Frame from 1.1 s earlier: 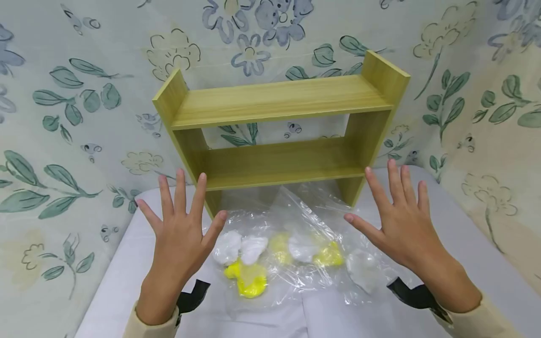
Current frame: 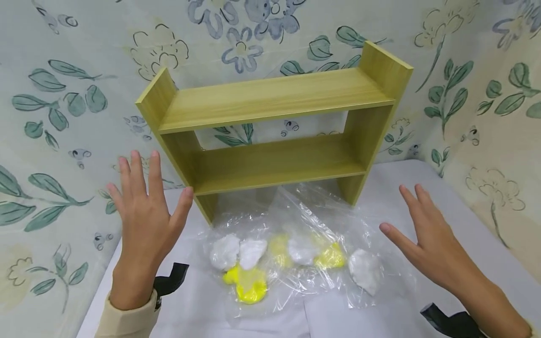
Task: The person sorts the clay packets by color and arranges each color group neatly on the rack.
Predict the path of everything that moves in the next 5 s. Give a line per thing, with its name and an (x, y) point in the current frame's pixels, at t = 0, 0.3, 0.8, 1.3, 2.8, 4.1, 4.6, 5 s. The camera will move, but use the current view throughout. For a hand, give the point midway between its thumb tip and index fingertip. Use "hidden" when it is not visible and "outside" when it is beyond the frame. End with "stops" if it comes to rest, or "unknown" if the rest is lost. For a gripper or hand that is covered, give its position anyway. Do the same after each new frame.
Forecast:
white clay in clear bag: (365, 270) (365, 270) (365, 270) (365, 270) (359, 276) (354, 274) (357, 264) (356, 247)
left hand: (175, 173) (165, 158) (162, 128) (154, 103) (160, 106) stops

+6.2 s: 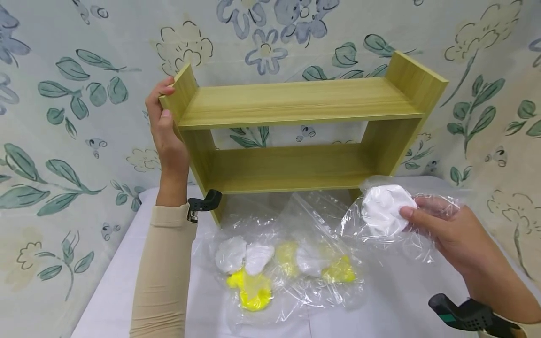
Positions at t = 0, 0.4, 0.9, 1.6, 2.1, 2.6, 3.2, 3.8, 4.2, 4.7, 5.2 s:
white clay in clear bag: (387, 209) (396, 192) (402, 169) (407, 110) (402, 77) (387, 59) (365, 75) (364, 83) stops
right hand: (407, 212) (413, 194) (423, 166) (431, 106) (431, 66) (409, 47) (384, 57) (383, 65) (388, 57) (408, 45) (456, 36)

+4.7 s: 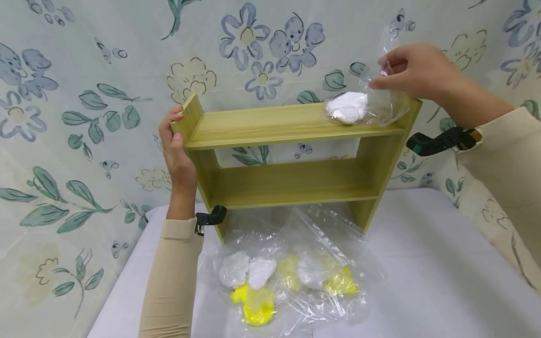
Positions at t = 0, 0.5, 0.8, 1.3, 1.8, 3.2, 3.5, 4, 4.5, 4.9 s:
right hand: (384, 72) (422, 65) (438, 83) (421, 132) (397, 187) (364, 265) (358, 273) (349, 275) (343, 274) (340, 263)

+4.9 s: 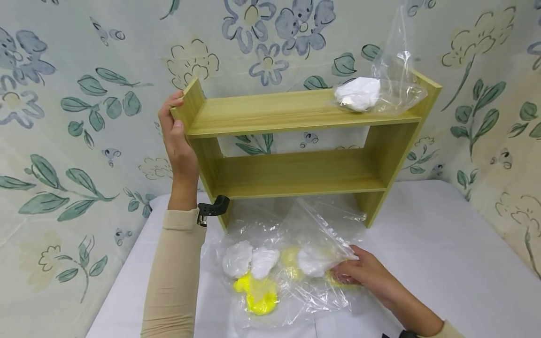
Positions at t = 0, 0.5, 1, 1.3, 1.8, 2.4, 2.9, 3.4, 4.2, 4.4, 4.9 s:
white clay in clear bag: (314, 261) (311, 261) (310, 262) (309, 262) (312, 262) (317, 255) (329, 248) (340, 237) (368, 226) (378, 224) (387, 206)
right hand: (346, 257) (333, 266) (329, 268) (328, 268) (329, 268) (335, 262) (340, 250) (357, 243) (385, 231) (393, 230) (405, 214)

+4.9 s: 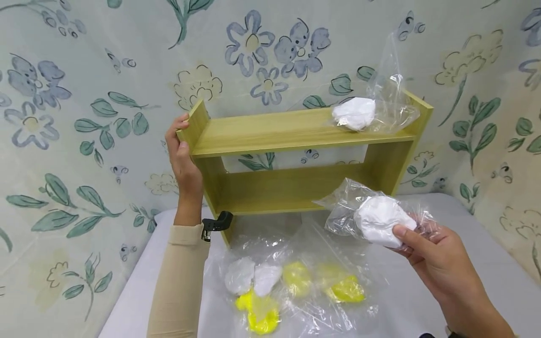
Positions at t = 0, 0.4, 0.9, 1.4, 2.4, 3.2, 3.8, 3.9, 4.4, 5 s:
white clay in clear bag: (384, 221) (413, 208) (442, 176) (414, 110) (323, 74) (315, 106) (314, 116) stops
right hand: (402, 228) (430, 216) (463, 178) (434, 115) (335, 73) (333, 99) (342, 112) (342, 114) (350, 112) (364, 111)

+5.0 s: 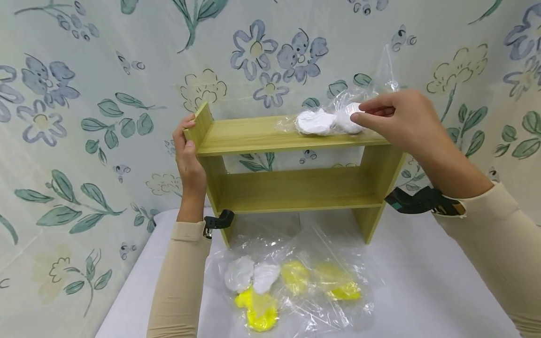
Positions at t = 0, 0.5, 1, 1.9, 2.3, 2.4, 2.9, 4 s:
right hand: (360, 113) (356, 146) (331, 189) (329, 271) (318, 293) (316, 300) (312, 312) (314, 290)

